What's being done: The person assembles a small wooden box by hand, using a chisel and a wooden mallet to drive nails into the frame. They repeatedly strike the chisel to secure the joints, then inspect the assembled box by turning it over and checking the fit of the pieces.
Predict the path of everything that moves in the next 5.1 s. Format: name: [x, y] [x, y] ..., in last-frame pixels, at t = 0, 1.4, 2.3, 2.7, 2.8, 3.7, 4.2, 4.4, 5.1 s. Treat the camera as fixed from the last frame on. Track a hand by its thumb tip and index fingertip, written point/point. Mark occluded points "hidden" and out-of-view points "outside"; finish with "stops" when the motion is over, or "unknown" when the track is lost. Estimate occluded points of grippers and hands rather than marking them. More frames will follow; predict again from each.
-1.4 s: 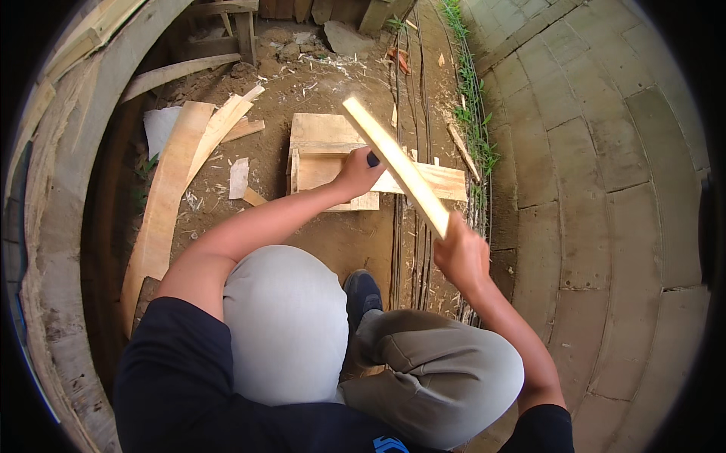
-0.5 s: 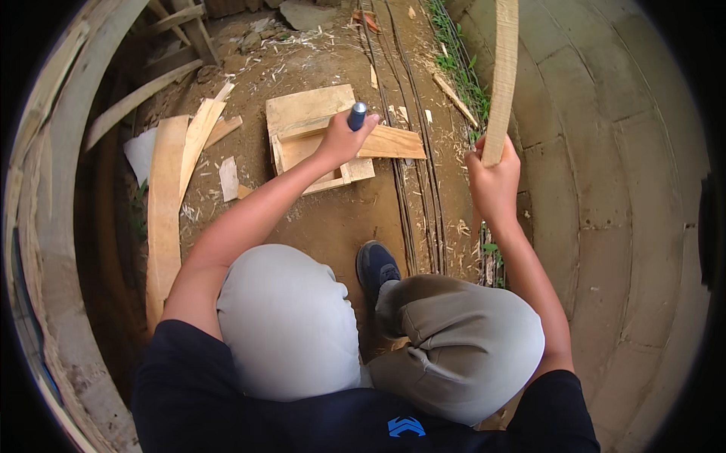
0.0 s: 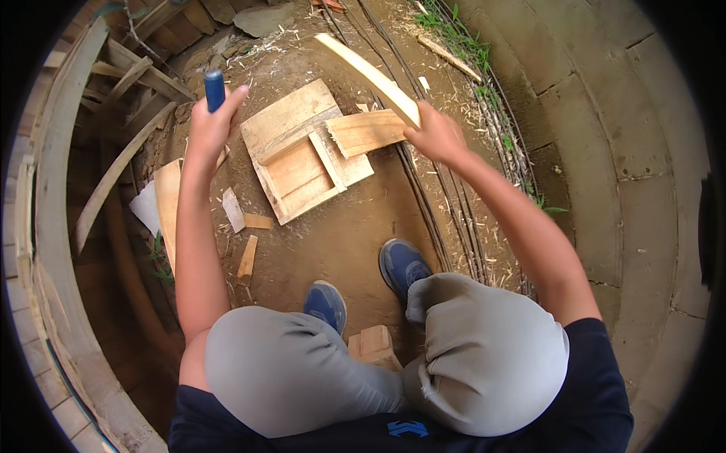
long pale wooden stick: [372, 77] [330, 93] stops
blue-handled chisel: [214, 96] [259, 187] [245, 187] [234, 186] [236, 181] [244, 177] [243, 177] [242, 182] [298, 175]
small wooden box with partial bottom: [297, 176] [301, 177] [289, 193] [273, 205] [273, 203] [264, 205] [264, 206] [264, 206] [276, 202]
left hand: [247, 90]/[229, 112] [271, 186]/[262, 195] [263, 192]/[247, 199] [253, 189]/[240, 194] [255, 188]/[243, 192] [256, 190]/[238, 192] [252, 186]/[239, 189] [251, 187]/[240, 190] [295, 160]/[293, 137]
right hand: [410, 129]/[419, 117] [330, 187]/[351, 198] [325, 165]/[317, 144] [297, 199]/[313, 183] [293, 190]/[309, 179] [280, 184]/[288, 183] [287, 182]/[294, 175] [288, 181]/[291, 170] [304, 150]/[295, 135]

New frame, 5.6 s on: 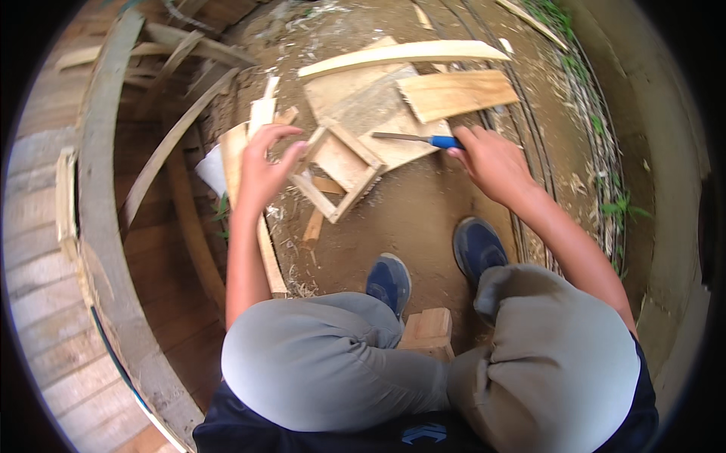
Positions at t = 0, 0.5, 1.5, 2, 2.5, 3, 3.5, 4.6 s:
blue-handled chisel: [425, 139] [407, 135] [401, 136] [400, 121] [376, 105] [398, 120] [394, 125] [380, 121]
small wooden box with partial bottom: [337, 170] [337, 170] [336, 171] [338, 170] [337, 169] [337, 169] [336, 169] [320, 166]
left hand: [302, 144]/[296, 131] [320, 156]/[304, 162] [313, 170]/[290, 178] [321, 175]/[320, 179] [328, 174]/[322, 178] [332, 177]/[319, 177] [333, 176]/[318, 178] [301, 164]/[295, 166]
right hand: [455, 150]/[464, 141] [441, 144]/[439, 128] [422, 142]/[435, 130] [419, 121]/[431, 104] [384, 99]/[387, 79] [416, 120]/[426, 107] [409, 126]/[422, 113] [417, 138]/[422, 121]

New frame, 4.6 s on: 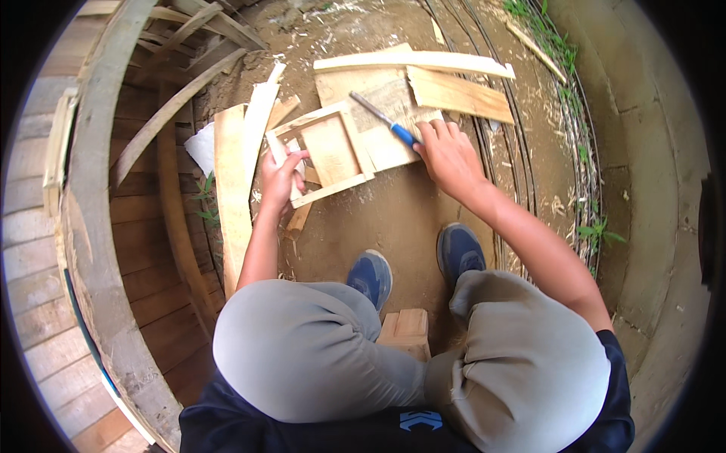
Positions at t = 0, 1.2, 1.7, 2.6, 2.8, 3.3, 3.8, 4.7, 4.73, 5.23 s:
blue-handled chisel: [386, 120] [278, 163] stops
small wooden box with partial bottom: [321, 154] hidden outside [267, 20] [281, 23] [269, 18] [302, 17] [278, 13] [280, 11] [280, 4]

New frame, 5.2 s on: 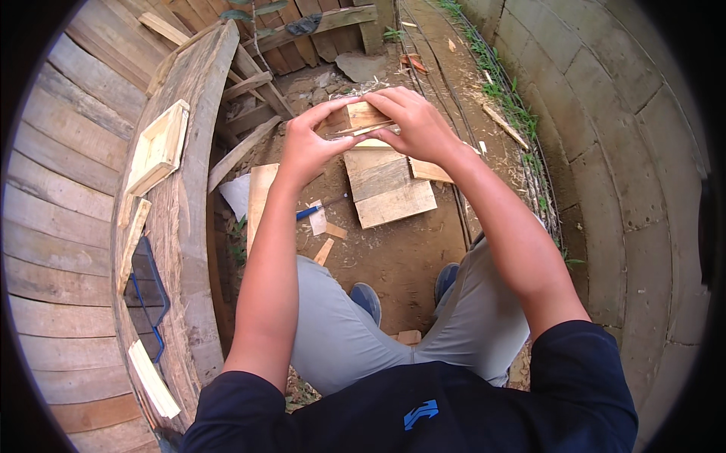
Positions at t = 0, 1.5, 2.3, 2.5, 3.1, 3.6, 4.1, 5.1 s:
long pale wooden stick: [372, 144] [372, 144] [372, 144] [372, 144] [372, 144] [372, 144] [372, 144] [379, 106]
small wooden box with partial bottom: [361, 119] [375, 133] [381, 137] [371, 119] [355, 118] [353, 163] [277, 138] [377, 194]
left hand: [359, 140]/[355, 100] [372, 140]/[354, 114] [370, 139]/[354, 108] [367, 135]/[359, 98] [348, 133]/[358, 93] [354, 142]/[348, 122] [265, 114]/[263, 114] [376, 180]/[373, 167]
right hand: [376, 130]/[369, 97] [377, 140]/[379, 118] [381, 136]/[381, 111] [385, 127]/[380, 96] [385, 119]/[373, 92] [371, 135]/[370, 110] [389, 185]/[386, 181] [456, 156]/[458, 142]

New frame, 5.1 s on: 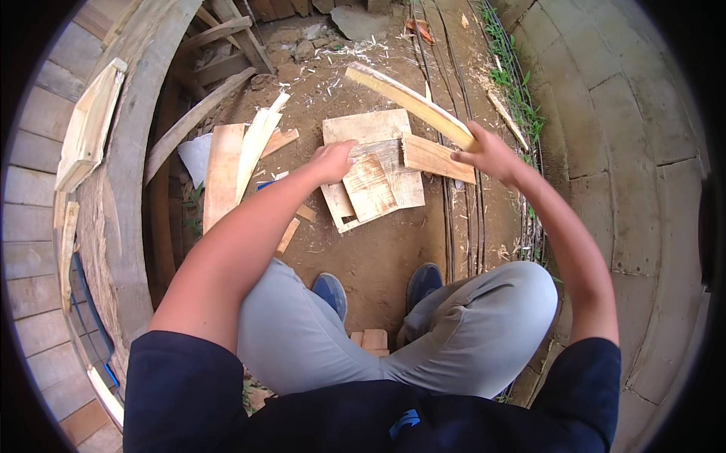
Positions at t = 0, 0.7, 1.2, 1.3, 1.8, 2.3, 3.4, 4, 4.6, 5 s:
long pale wooden stick: [415, 104] [394, 157] [391, 145] [410, 138] [405, 195] [405, 183] [491, 139] [411, 201] [414, 203] [444, 161]
small wooden box with partial bottom: [361, 190] [321, 244] [321, 244] [321, 244] [339, 229] [375, 227] [353, 204] stops
left hand: [356, 160]/[354, 143] [299, 139]/[294, 125] [281, 145]/[288, 130] [285, 154]/[293, 136] [334, 206]/[329, 178] [338, 188]/[328, 172] [335, 176]/[319, 184] [347, 174]/[329, 180] stops
right hand: [459, 153]/[464, 135] [450, 194]/[458, 174] [441, 192]/[452, 190] [453, 188]/[464, 181] [431, 234]/[443, 230] [426, 220]/[437, 218] [478, 186]/[482, 184] [440, 242]/[439, 248] [441, 256]/[449, 232] [438, 231]/[452, 215]

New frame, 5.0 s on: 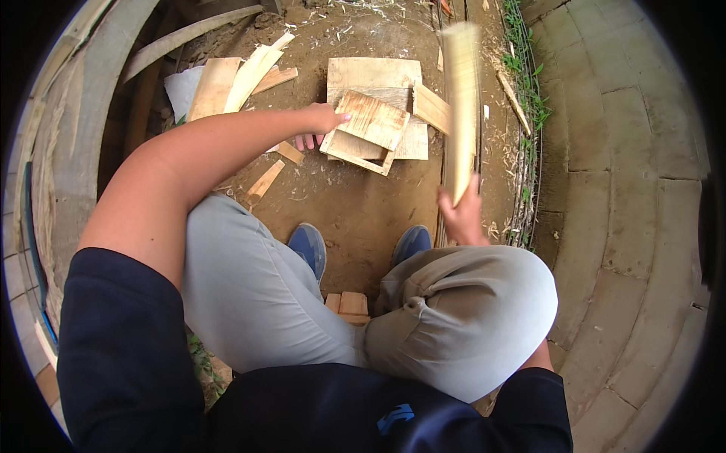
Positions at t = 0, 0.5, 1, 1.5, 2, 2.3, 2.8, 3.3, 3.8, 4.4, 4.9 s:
long pale wooden stick: [462, 113] [435, 118] [422, 131] [378, 129] stops
small wooden box with partial bottom: [366, 131] [367, 131] [364, 128] [331, 35] outside outside outside outside outside outside outside
left hand: [350, 115]/[326, 126] [355, 126]/[324, 119] [331, 131]/[329, 116] [275, 39]/[275, 34] outside outside outside outside outside outside outside
right hand: [442, 188]/[457, 174] [441, 182]/[453, 174] [430, 191]/[444, 179] [421, 91]/[432, 79] outside outside [509, 4]/outside outside outside/[452, 4] [474, 1]/outside [487, 3]/[470, 2]

